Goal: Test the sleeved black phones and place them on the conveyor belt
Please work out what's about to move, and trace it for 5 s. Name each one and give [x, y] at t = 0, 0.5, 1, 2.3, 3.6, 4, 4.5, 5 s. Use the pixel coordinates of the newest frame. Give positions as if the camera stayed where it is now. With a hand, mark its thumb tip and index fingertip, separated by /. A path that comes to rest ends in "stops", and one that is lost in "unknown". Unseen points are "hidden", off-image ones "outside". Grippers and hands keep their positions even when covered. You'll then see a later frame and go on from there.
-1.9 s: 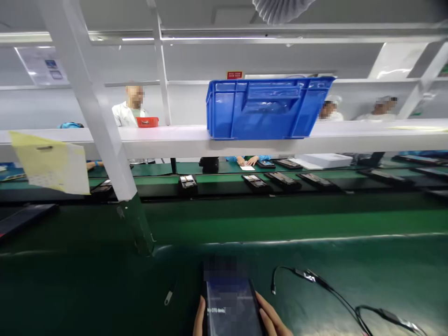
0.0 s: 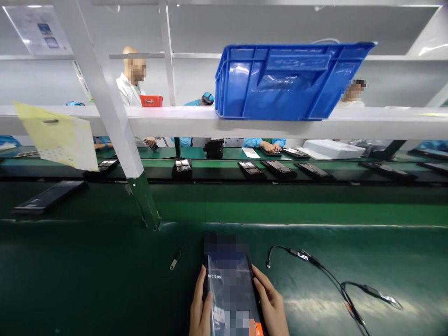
short black adapter cable with silver USB drive: [176, 259] [176, 259] [176, 259] [186, 246] [376, 306] [280, 232] [186, 232] [176, 235]
left hand: [205, 288]/[203, 269] [205, 288]/[202, 268] [207, 290]/[203, 269] [203, 285]/[203, 267] [216, 235]/[215, 238] [215, 244]/[214, 234] stops
right hand: [257, 277]/[250, 268] [215, 248]/[212, 230] [215, 249]/[212, 232] [223, 223]/[222, 222] [369, 305]/[377, 319] [299, 238]/[295, 238] [213, 226]/[216, 227] [214, 230]/[219, 234]

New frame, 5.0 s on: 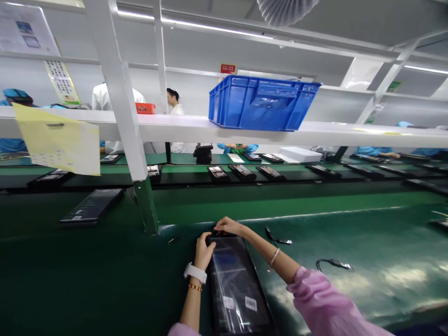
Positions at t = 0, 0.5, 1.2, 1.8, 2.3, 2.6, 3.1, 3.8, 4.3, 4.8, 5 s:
left hand: [213, 240]/[211, 233] [214, 241]/[211, 236] [212, 256]/[202, 237] [211, 250]/[205, 239] [212, 252]/[210, 241] [211, 251]/[210, 241] [212, 250]/[210, 240] [213, 250]/[210, 240] [214, 256]/[205, 239] stops
right hand: [212, 228]/[216, 232] [214, 228]/[224, 236] [239, 222]/[232, 227] [239, 223]/[233, 227] [238, 225]/[232, 228] [238, 224]/[232, 228] [239, 224]/[232, 228] [238, 224]/[232, 227] [237, 233]/[234, 222] [259, 264]/[258, 243] [255, 300]/[242, 289]

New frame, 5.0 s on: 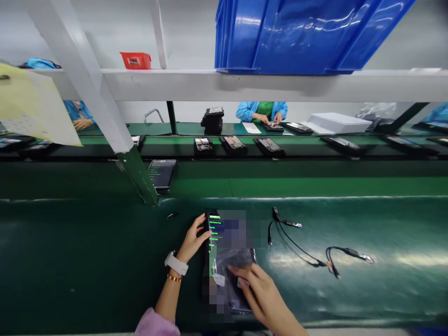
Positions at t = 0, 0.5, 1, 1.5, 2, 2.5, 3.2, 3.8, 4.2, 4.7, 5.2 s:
left hand: [209, 230]/[205, 214] [210, 233]/[206, 215] [211, 236]/[206, 215] [207, 236]/[206, 216] [206, 237]/[206, 216] [206, 237]/[206, 216] [205, 238]/[207, 216] [205, 238]/[207, 216] [205, 239]/[207, 216] [206, 240]/[208, 216] [205, 246]/[210, 219]
right hand: [245, 280]/[232, 270] [247, 277]/[235, 277] [253, 241]/[251, 229] [243, 274]/[252, 249] [238, 288]/[250, 249] [244, 270]/[252, 243] [251, 253]/[252, 237] stops

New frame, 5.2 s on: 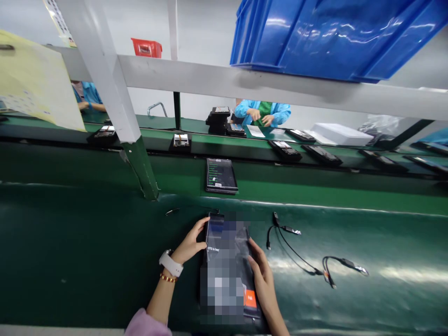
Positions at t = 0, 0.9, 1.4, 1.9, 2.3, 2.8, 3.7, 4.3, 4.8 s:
black phone in clear sleeve: [230, 264] [233, 264] [238, 265] [237, 265] [232, 268] [226, 247] [239, 175] stops
black phone in clear sleeve: [221, 175] [221, 175] [221, 175] [221, 175] [221, 175] [221, 175] [293, 173] [266, 213] [224, 274]
short black adapter cable with silver USB drive: [172, 211] [172, 211] [172, 211] [172, 211] [172, 211] [215, 189] [350, 257] [340, 257] [381, 260]
left hand: [204, 246]/[210, 218] [207, 257]/[209, 228] [208, 270]/[207, 241] [206, 274]/[201, 246] [229, 315]/[205, 260] [211, 260]/[198, 230] [272, 177]/[263, 180] unknown
right hand: [252, 254]/[250, 241] [252, 254]/[250, 241] [253, 254]/[251, 240] [258, 240]/[256, 228] [217, 210]/[221, 212] [240, 181]/[238, 189] [349, 249]/[338, 251] [339, 248]/[338, 252] [363, 252]/[360, 241]

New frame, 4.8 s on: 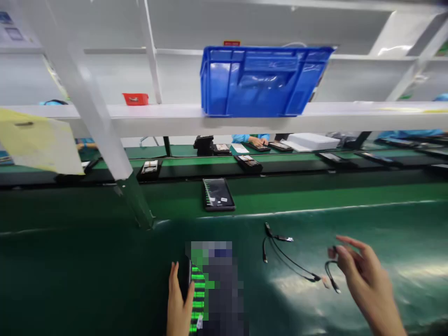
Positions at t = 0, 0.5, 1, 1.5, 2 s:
black phone in clear sleeve: [214, 291] [202, 312] [202, 314] [205, 332] outside
short black adapter cable with silver USB drive: [335, 252] [237, 237] [244, 238] [242, 241] [246, 256]
left hand: [188, 283]/[177, 266] [176, 307]/[177, 289] [173, 308]/[176, 292] [179, 312]/[183, 295] [170, 326]/[177, 293]
right hand: [332, 249]/[332, 240] [193, 238]/[199, 243] [196, 242]/[201, 244] [198, 242]/[202, 244] [252, 254]/[248, 250]

